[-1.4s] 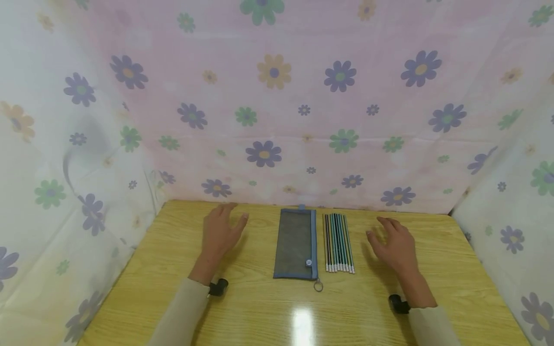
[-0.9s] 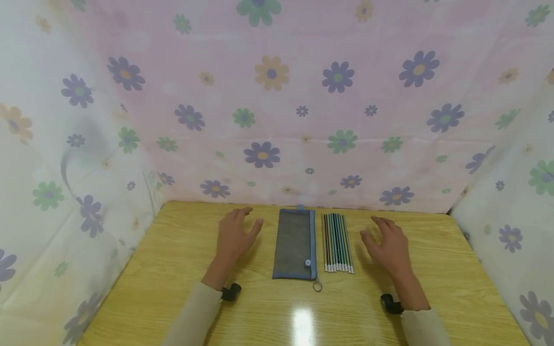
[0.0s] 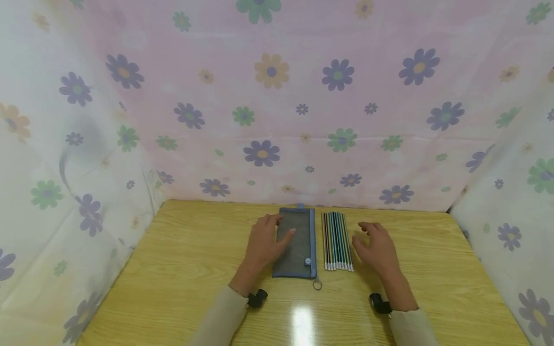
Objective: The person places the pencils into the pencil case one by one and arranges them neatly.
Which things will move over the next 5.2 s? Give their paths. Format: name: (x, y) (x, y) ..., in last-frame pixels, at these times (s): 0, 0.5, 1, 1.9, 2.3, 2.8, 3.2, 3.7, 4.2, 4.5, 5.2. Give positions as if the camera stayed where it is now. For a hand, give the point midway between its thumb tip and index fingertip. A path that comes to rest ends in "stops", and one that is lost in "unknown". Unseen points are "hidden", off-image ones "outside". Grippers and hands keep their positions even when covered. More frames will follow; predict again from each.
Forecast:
striped pencil with eraser: (348, 241) (348, 241) (348, 241) (348, 241) (348, 241) (349, 242) (350, 242) (350, 242) (345, 239) (343, 237) (328, 238)
left hand: (283, 224) (299, 232) (308, 234) (311, 234) (307, 233) (308, 237) stops
right hand: (351, 230) (346, 233) (343, 233) (344, 239) (344, 240) (346, 246) (344, 247) (345, 246) (340, 245) (337, 243) (324, 238)

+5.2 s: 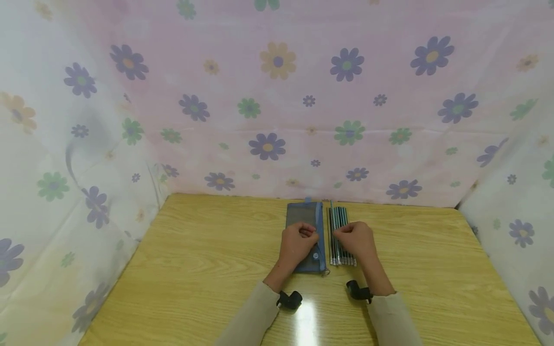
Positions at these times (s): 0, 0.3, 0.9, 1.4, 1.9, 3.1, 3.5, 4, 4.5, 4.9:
striped pencil with eraser: (333, 233) (331, 233) (325, 235) (322, 236) hidden hidden hidden hidden hidden hidden
right hand: (330, 233) (326, 235) (321, 236) (318, 236) (317, 235) (340, 227) (345, 229) (346, 235) (347, 238) (347, 243)

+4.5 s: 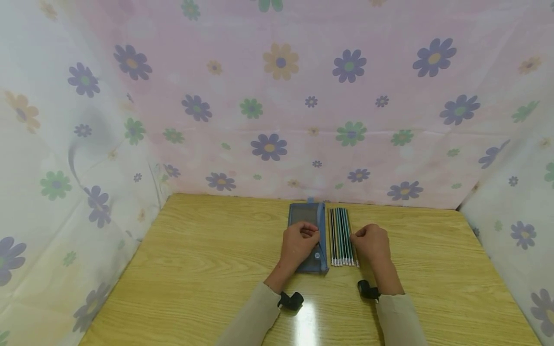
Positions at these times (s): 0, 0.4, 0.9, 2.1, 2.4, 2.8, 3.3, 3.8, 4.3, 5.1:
striped pencil with eraser: (352, 236) (354, 237) (355, 239) (338, 236) (332, 236) (327, 236) (323, 234) (323, 236) hidden hidden
right hand: (348, 239) (349, 244) (350, 243) (334, 241) (328, 242) (326, 239) (322, 238) (319, 237) (322, 233) (338, 229)

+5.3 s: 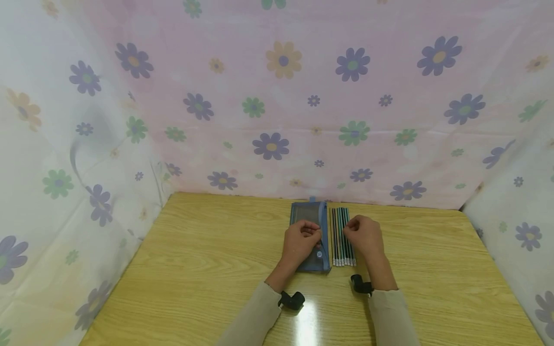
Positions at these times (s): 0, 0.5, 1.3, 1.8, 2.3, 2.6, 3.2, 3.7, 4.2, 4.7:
striped pencil with eraser: (351, 236) (351, 236) (353, 238) (355, 239) (355, 239) (355, 238) (345, 232) (336, 231) (332, 232) (327, 232)
right hand: (342, 229) (346, 231) (348, 239) (350, 239) (350, 240) (349, 240) (339, 235) (332, 232) (327, 231) (322, 230)

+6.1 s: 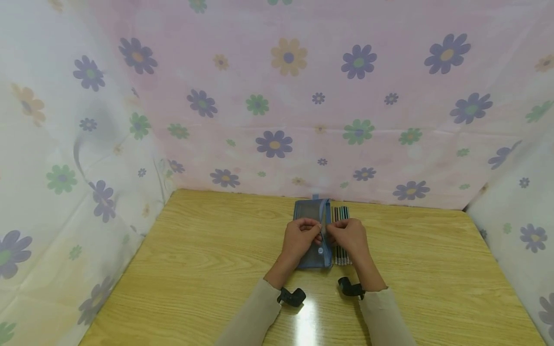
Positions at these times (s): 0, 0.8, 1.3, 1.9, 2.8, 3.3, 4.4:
right hand: (323, 227) (339, 223) (344, 226) (347, 229) (347, 236) (350, 237) (344, 234)

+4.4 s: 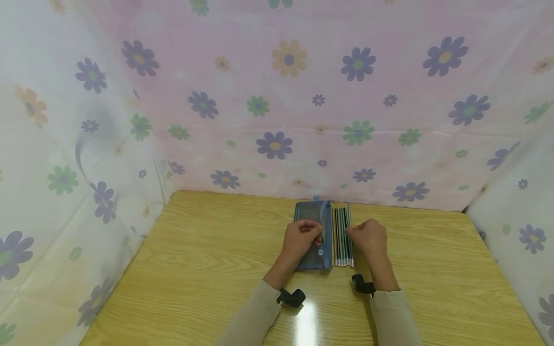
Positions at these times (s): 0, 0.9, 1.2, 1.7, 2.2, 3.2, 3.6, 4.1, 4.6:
striped pencil with eraser: (351, 233) (337, 233) (335, 233) (333, 232) (328, 233) hidden hidden hidden hidden
right hand: (344, 235) (333, 234) (331, 233) (328, 230) (324, 230) (329, 227) (338, 227) (345, 230) (344, 235)

